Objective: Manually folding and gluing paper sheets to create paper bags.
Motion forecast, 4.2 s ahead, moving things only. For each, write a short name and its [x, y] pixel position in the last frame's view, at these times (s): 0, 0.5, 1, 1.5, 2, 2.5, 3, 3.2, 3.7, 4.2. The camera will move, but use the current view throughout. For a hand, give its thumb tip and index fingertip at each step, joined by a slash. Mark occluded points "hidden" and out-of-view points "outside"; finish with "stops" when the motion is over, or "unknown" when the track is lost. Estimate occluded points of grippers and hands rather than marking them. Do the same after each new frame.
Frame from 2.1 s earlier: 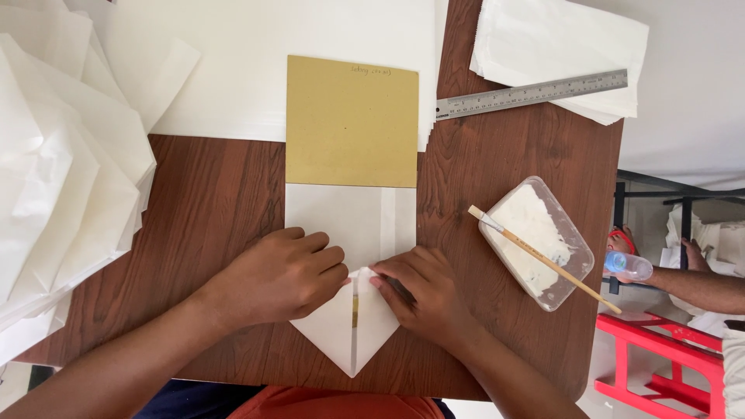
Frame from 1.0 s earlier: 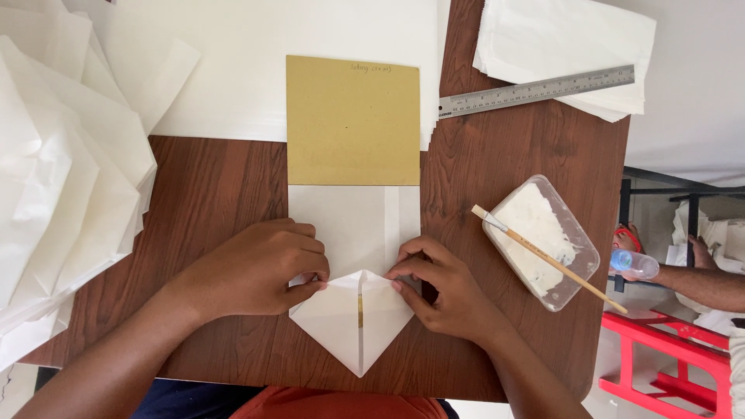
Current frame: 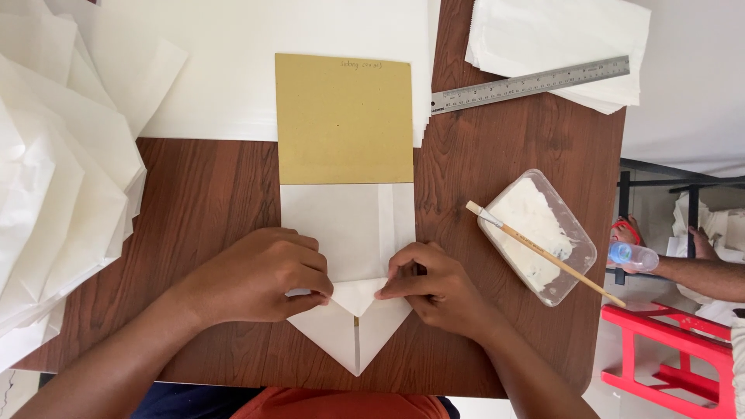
white paper bag: [350, 263] [351, 263] [353, 263] [352, 268] [355, 272] [355, 274] [356, 281] [355, 289] [356, 288] [354, 296]
yellow cardboard template: [345, 120] [345, 120] [345, 120] [345, 120] [345, 120] [345, 120] [345, 120] [345, 120] [345, 120] [359, 114]
left hand: [323, 294]/[315, 304] [332, 292]/[325, 297] [313, 291]/[305, 308] [328, 347]/[348, 309] [308, 359]/[354, 320] [308, 358]/[343, 329] [330, 345]/[340, 304] [327, 340]/[339, 302] [332, 295]/[300, 241] [349, 328]/[347, 298]
right hand: [395, 278]/[379, 296] [360, 304]/[362, 315] [363, 307]/[364, 320] [373, 322]/[358, 320] [388, 317]/[385, 307] [379, 356]/[357, 332] [389, 387]/[372, 352] [385, 391]/[368, 380] [398, 330]/[423, 285] [390, 333]/[414, 288]

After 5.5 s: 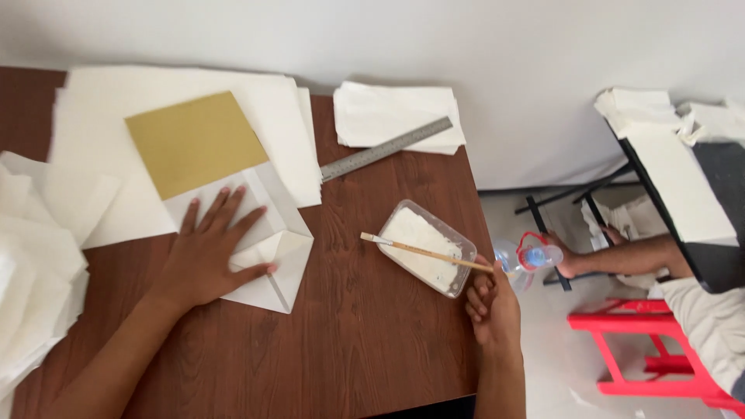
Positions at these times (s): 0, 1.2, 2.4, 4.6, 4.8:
wooden glue brush: [431, 254] [507, 265] [382, 286] hidden [394, 291]
left hand: [274, 267]/[263, 208] [256, 275]/[257, 210] [274, 262]/[258, 205] stops
right hand: [498, 261]/[475, 258] [569, 296]/[548, 293] [434, 270]/[421, 298] unknown

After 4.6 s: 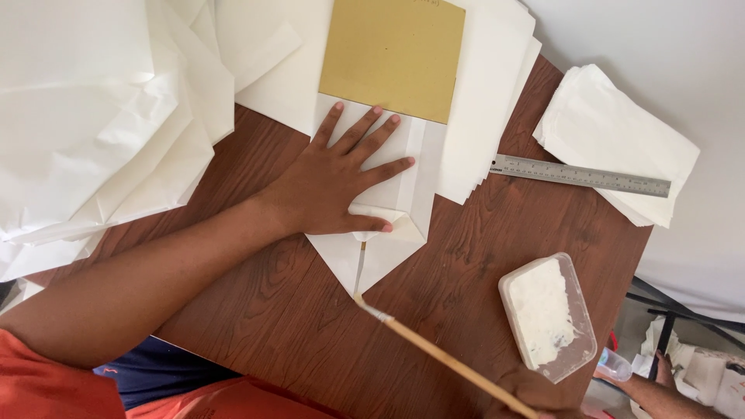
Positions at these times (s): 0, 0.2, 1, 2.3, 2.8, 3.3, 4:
wooden glue brush: hidden [494, 351] [448, 354] [602, 402] [662, 402] [662, 404] [582, 379]
left hand: [393, 230]/[414, 158] [391, 230]/[412, 159] [393, 228]/[415, 158] [371, 242]/[407, 153] [358, 231]/[405, 154] [358, 229]/[402, 153] [379, 234]/[411, 159]

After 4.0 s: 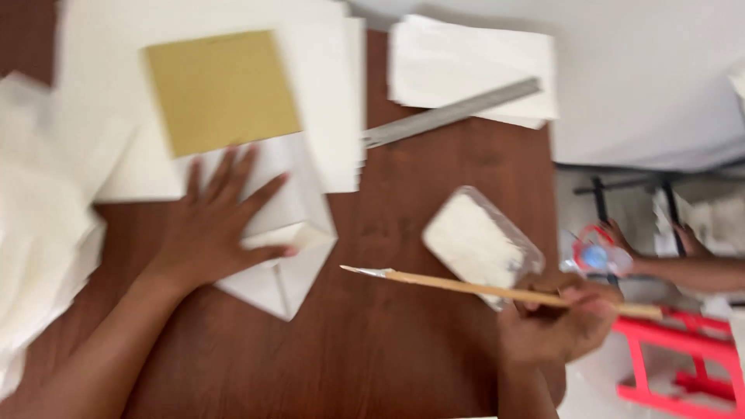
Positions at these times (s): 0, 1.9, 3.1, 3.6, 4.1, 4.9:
wooden glue brush: [503, 292] [429, 324] [483, 242] [517, 203] [508, 205] [479, 241]
left hand: [290, 251]/[284, 173] [297, 250]/[285, 171] [298, 262]/[287, 173] [285, 257]/[275, 172] [282, 257]/[277, 173] [287, 267]/[277, 180]
right hand: [588, 304]/[576, 298] [471, 340]/[470, 340] [558, 244]/[534, 242] [568, 200]/[587, 203] [553, 235]/[565, 230] [268, 350]/[280, 335]

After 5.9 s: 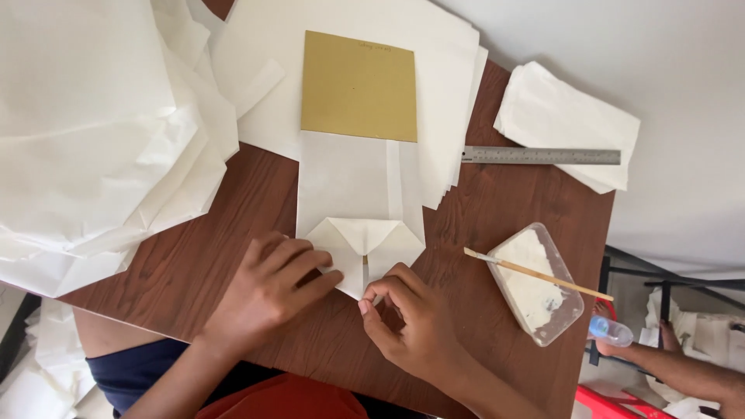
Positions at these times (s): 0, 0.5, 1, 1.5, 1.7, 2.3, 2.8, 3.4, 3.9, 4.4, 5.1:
white paper bag: [361, 212] [349, 224] [349, 222] [347, 219] [347, 220] [347, 220] [347, 221] [347, 220] [345, 217] [346, 217] [347, 224]
left hand: [328, 275]/[333, 277] [315, 282]/[318, 293] [314, 288]/[306, 287] [297, 292]/[309, 284] [300, 295]/[309, 285] [304, 297]/[308, 288] [301, 289]/[310, 285] [301, 289]/[308, 288] [324, 290]/[312, 283] [325, 283]/[319, 277] [333, 280]/[335, 271]
right hand: [365, 302]/[369, 306] [369, 292]/[375, 294] [365, 295]/[371, 290] [373, 284]/[372, 287] [374, 288]/[367, 294] [383, 287]/[362, 297] [374, 293]/[382, 291] [371, 296]/[378, 291] [363, 289]/[370, 283] [364, 287]/[369, 283] [364, 282]/[367, 284]

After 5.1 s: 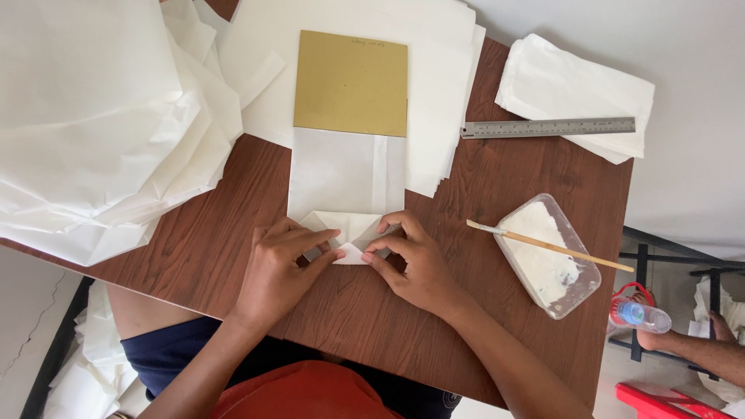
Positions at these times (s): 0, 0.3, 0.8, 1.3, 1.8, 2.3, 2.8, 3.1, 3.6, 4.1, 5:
left hand: [336, 250]/[338, 242] [333, 243]/[335, 240] [330, 237]/[329, 240] [332, 229]/[328, 207] [337, 221]/[327, 206] [320, 237]/[324, 207] [320, 235]/[325, 207] [318, 236]/[323, 208] [313, 252]/[320, 210] [311, 253]/[328, 203] [322, 291]/[321, 249]
right hand: [366, 252]/[370, 254] [366, 247]/[371, 250] [362, 241]/[370, 245] [360, 237]/[373, 212] [360, 238]/[359, 202] [344, 224]/[353, 204] [358, 248]/[356, 207] [341, 230]/[357, 204] [329, 244]/[354, 205] [345, 220]/[356, 208] [384, 218]/[404, 200]

